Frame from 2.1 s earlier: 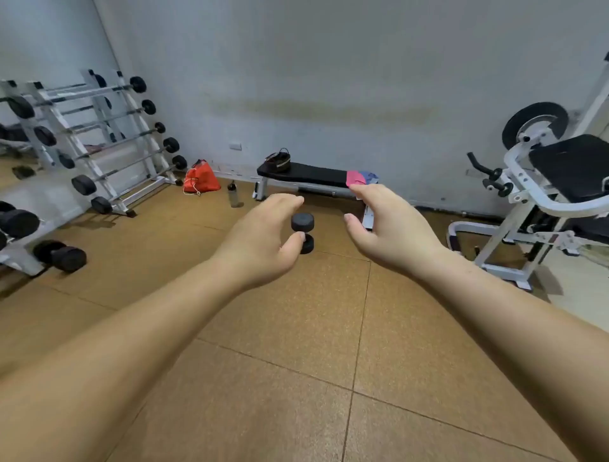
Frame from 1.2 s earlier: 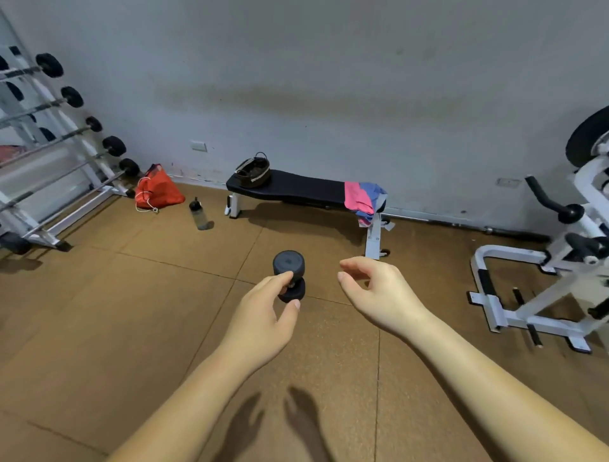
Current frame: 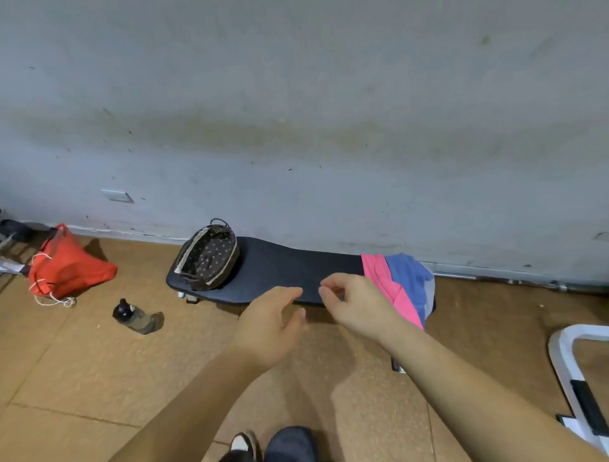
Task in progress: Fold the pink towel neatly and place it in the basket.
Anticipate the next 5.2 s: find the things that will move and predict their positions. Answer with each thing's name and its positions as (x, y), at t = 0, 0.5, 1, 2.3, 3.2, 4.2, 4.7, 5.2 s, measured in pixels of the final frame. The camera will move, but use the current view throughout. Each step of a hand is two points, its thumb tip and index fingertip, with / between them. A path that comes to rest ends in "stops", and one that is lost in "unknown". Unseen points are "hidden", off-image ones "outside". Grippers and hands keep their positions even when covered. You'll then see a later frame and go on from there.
pink towel: (386, 286) (386, 286) (386, 286) (318, 286) (300, 291) (301, 283) stops
left hand: (301, 309)/(300, 285) (295, 229)/(300, 221) (367, 240)/(371, 240) (319, 267)/(308, 266) (264, 266)/(268, 265) (262, 249)/(256, 244) (280, 262)/(277, 259) (293, 271)/(286, 256)
right hand: (323, 289)/(320, 294) (319, 230)/(316, 234) (389, 248)/(386, 253) (345, 245)/(345, 245) (343, 269)/(344, 269) (325, 246)/(326, 245) (304, 273)/(309, 266) (302, 273)/(316, 260)

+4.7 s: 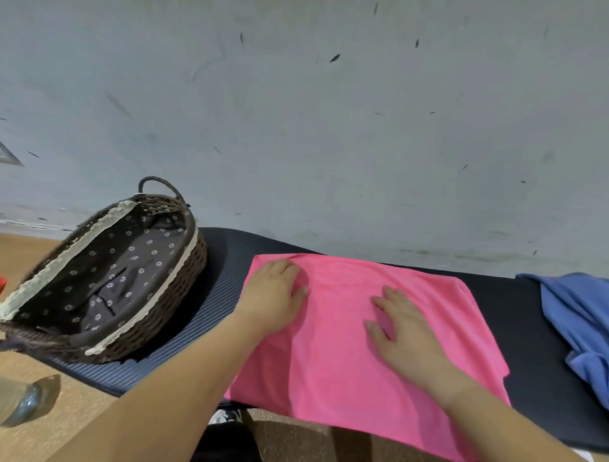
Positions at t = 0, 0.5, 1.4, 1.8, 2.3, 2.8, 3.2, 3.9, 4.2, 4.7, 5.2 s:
pink towel: (354, 352) (352, 352) (314, 327) (313, 323) (326, 322) (334, 323) (403, 354) (380, 314) (403, 312) (502, 384) (379, 337)
left hand: (301, 289)/(292, 280) (335, 314)/(315, 275) (411, 328)/(403, 301) (419, 335)/(418, 327) (439, 313)/(441, 261) (439, 280)/(457, 278) (487, 277)/(484, 247) (519, 311)/(488, 304) (516, 308)/(519, 310) (540, 271)/(546, 276) (367, 241)/(365, 246)
right hand: (368, 323)/(374, 301) (362, 321)/(390, 287) (441, 327)/(454, 335) (462, 305)/(462, 308) (442, 300)/(445, 279) (464, 331)/(470, 352) (544, 332)/(544, 351) (544, 376)/(561, 388) (569, 368)/(577, 386) outside (392, 318)/(391, 334)

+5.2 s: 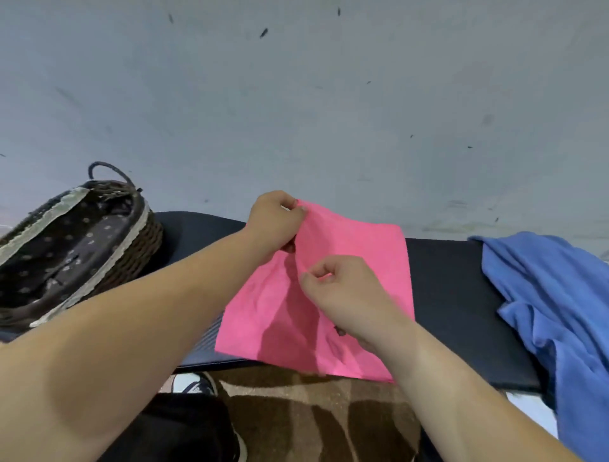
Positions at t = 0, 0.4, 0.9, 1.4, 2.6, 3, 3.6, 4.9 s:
pink towel: (304, 295) (311, 267) (315, 302) (322, 318) (315, 314) (322, 317) (320, 306) (338, 292)
left hand: (302, 209)/(301, 214) (241, 250)/(246, 253) (251, 299)/(253, 277) (270, 306)/(262, 305) (246, 314)/(240, 315) (257, 320)/(239, 317) (237, 271)/(236, 254) (310, 383)/(302, 343)
right hand: (309, 274)/(310, 289) (258, 290)/(257, 297) (332, 329)/(348, 281) (305, 281)/(314, 262) (282, 226)/(281, 229) (299, 235)/(296, 226) (354, 300)/(383, 275) (364, 345)/(377, 297)

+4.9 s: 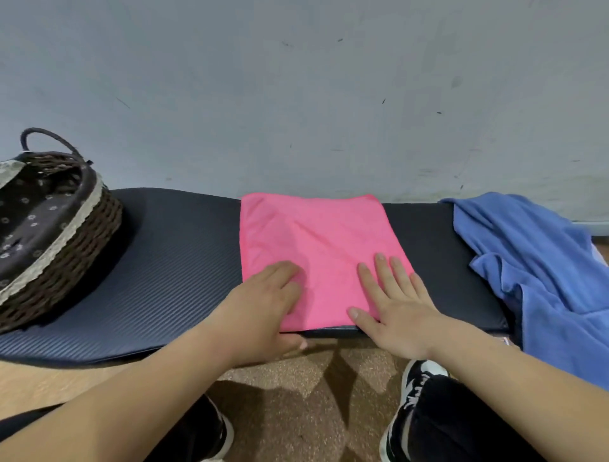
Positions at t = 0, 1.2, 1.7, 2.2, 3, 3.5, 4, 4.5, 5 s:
pink towel: (322, 257) (319, 296) (319, 285) (316, 287) (294, 276) (357, 288) (356, 278) (351, 279) (349, 278)
left hand: (299, 349)/(288, 311) (231, 296)/(241, 295) (254, 247)/(255, 246) (255, 263)/(248, 261) (253, 225)/(248, 231) (374, 254)/(366, 236) (357, 290)/(359, 241) (353, 292)/(355, 249) (327, 267)/(312, 259)
right hand: (351, 307)/(360, 261) (414, 289)/(416, 303) (385, 245)/(384, 249) (364, 257)/(361, 234) (330, 269)/(334, 244) (378, 237)/(380, 266) (370, 258)/(383, 267) (356, 300)/(360, 243) (361, 300)/(360, 238)

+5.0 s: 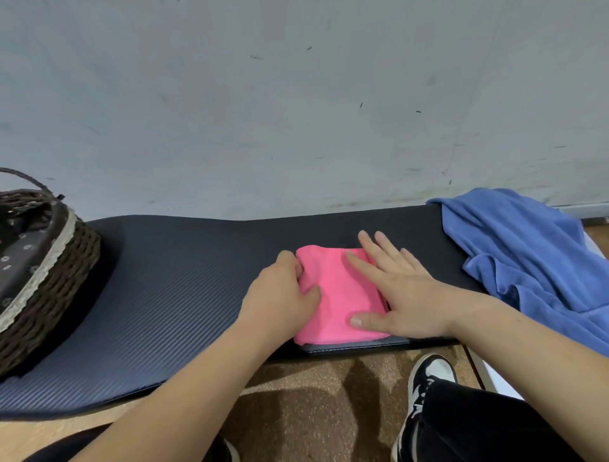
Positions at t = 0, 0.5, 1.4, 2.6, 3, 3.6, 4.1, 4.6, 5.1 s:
pink towel: (338, 295) (314, 287) (335, 284) (278, 277) (105, 253) outside (54, 236) (35, 235) (8, 239)
left hand: (315, 285)/(298, 278) (303, 270)/(293, 227) (356, 307)/(353, 260) (256, 302)/(245, 263) (35, 267)/(17, 219) outside outside (59, 251)/(54, 222) (10, 213)/(36, 202)
right hand: (352, 318)/(346, 251) (329, 324)/(331, 258) (356, 266)/(345, 238) (302, 295)/(301, 263) (141, 278)/(152, 237) outside/(19, 209) (34, 238)/(50, 223) (29, 238)/(41, 225) (69, 212)/(80, 206)

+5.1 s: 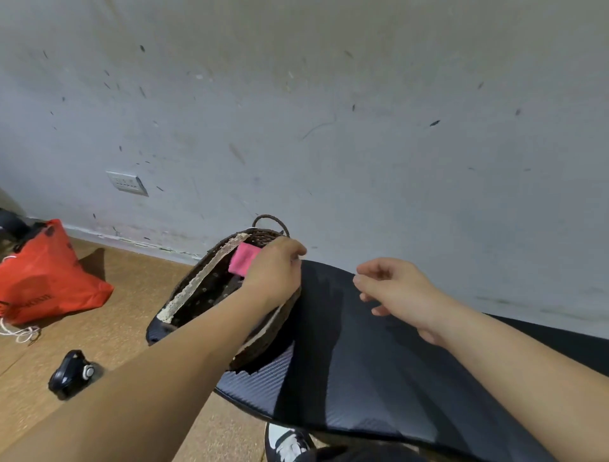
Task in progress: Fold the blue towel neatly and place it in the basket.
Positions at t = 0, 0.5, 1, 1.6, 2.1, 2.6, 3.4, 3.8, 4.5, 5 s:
blue towel: outside outside outside outside outside outside outside outside (505, 413) (500, 408)
left hand: (294, 257)/(306, 252) (565, 345)/(579, 340) outside outside outside (532, 399)/(539, 408) (553, 461)/(510, 450) (451, 392)/(426, 395) (417, 309)/(414, 286) (442, 388)/(411, 336)
right hand: (357, 278)/(356, 272) outside outside outside outside (570, 403)/(587, 397) outside outside (598, 361)/(598, 341) (473, 409)/(479, 354)

